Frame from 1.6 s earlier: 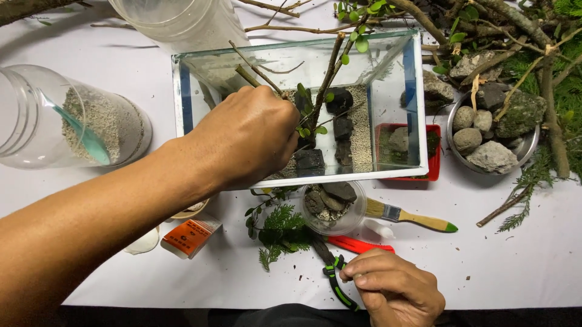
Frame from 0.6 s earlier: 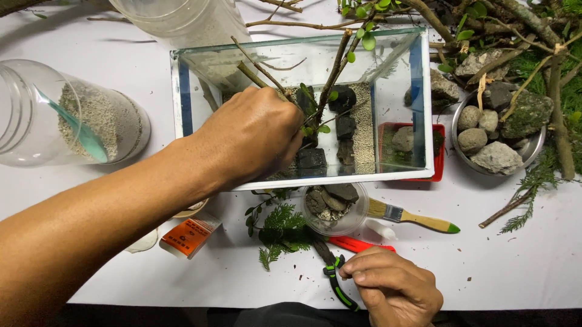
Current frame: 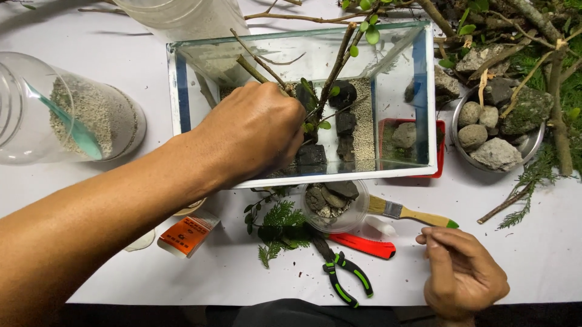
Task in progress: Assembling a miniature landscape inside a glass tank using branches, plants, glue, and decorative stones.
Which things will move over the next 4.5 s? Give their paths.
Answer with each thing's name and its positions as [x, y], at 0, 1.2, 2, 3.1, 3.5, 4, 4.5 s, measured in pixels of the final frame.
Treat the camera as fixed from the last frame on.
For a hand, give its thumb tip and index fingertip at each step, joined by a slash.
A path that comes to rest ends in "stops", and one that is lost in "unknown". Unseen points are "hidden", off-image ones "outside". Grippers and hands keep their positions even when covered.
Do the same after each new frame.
small white glue bottle: [378, 227] [405, 142] [354, 114] [350, 116] [349, 117] [349, 117] [457, 133]
left hand: [283, 135]/[271, 154] [278, 128]/[274, 151] [282, 130]/[280, 132] [286, 129]/[281, 131] [286, 128]/[283, 130] [287, 130]/[282, 130] [275, 128]/[277, 138]
right hand: [434, 238]/[434, 235] [404, 146]/[391, 119] [351, 125]/[347, 101] [345, 117]/[347, 113] [339, 121]/[344, 111] [336, 122]/[348, 117] [441, 144]/[470, 91]

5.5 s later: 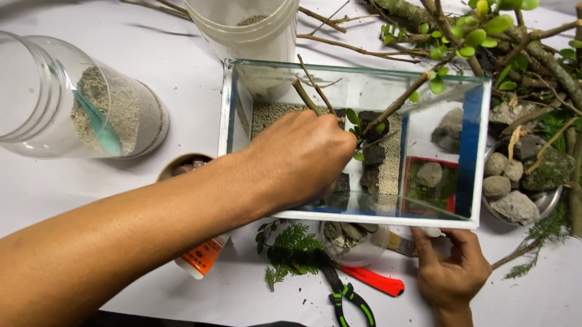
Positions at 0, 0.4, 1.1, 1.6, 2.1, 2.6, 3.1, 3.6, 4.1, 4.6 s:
left hand: [319, 151]/[317, 163] [320, 151]/[315, 165] [312, 164]/[313, 164] [309, 168]/[310, 165] [309, 167]/[309, 166] [312, 167]/[310, 167] [310, 167]/[306, 168] [311, 174]/[310, 167] stops
right hand: [416, 229]/[440, 225] [416, 227]/[438, 219] [417, 228]/[433, 220] [415, 227]/[435, 216] [414, 227]/[433, 221] [415, 227]/[436, 218] [416, 224]/[437, 211] [414, 227]/[434, 219] stops

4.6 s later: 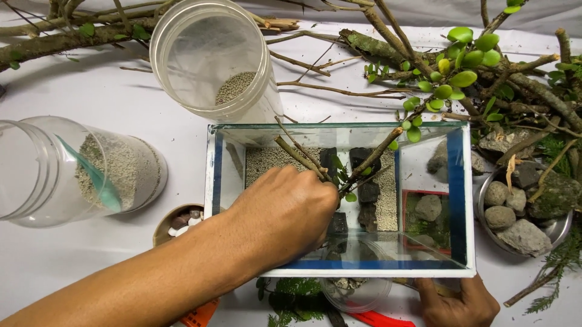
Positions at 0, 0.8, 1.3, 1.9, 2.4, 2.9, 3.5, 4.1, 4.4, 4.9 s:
small white glue bottle: hidden hidden hidden hidden hidden hidden hidden [514, 317] [509, 290] [378, 206]
left hand: [305, 220]/[303, 214] [302, 205]/[297, 218] [303, 208]/[303, 216] [302, 212]/[300, 217] [303, 216]/[301, 214] [303, 215]/[300, 216] [312, 209]/[301, 214] [304, 213]/[301, 213] [304, 208]/[307, 215] [310, 216]/[308, 213]
right hand: [418, 265]/[439, 255] [417, 262]/[437, 249] [419, 261]/[437, 246] [418, 265]/[437, 253] [418, 261]/[436, 250] [417, 262]/[432, 250] [417, 261]/[433, 251] [477, 300]/[479, 296] [464, 274]/[493, 252] [375, 224]/[380, 196]

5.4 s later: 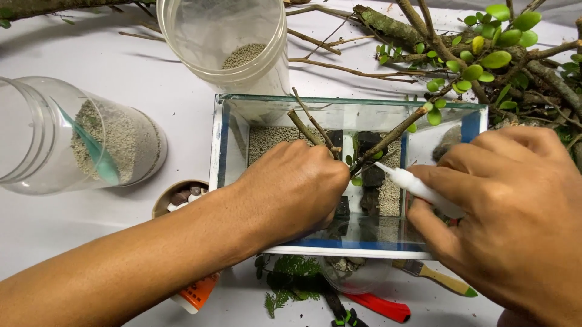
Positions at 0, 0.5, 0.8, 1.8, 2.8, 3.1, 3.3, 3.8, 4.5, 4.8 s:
small white glue bottle: [424, 191] [396, 193] stops
left hand: [313, 195]/[311, 190] [315, 195]/[311, 191] [315, 197]/[311, 192] [336, 194]/[313, 190] [317, 200]/[314, 190] stops
right hand: [409, 191]/[408, 178] [381, 199]/[419, 209] [379, 194]/[423, 209] [379, 197]/[420, 207] [379, 197]/[419, 208] [380, 197]/[416, 209] [379, 197]/[416, 209] [379, 195]/[415, 207] stops

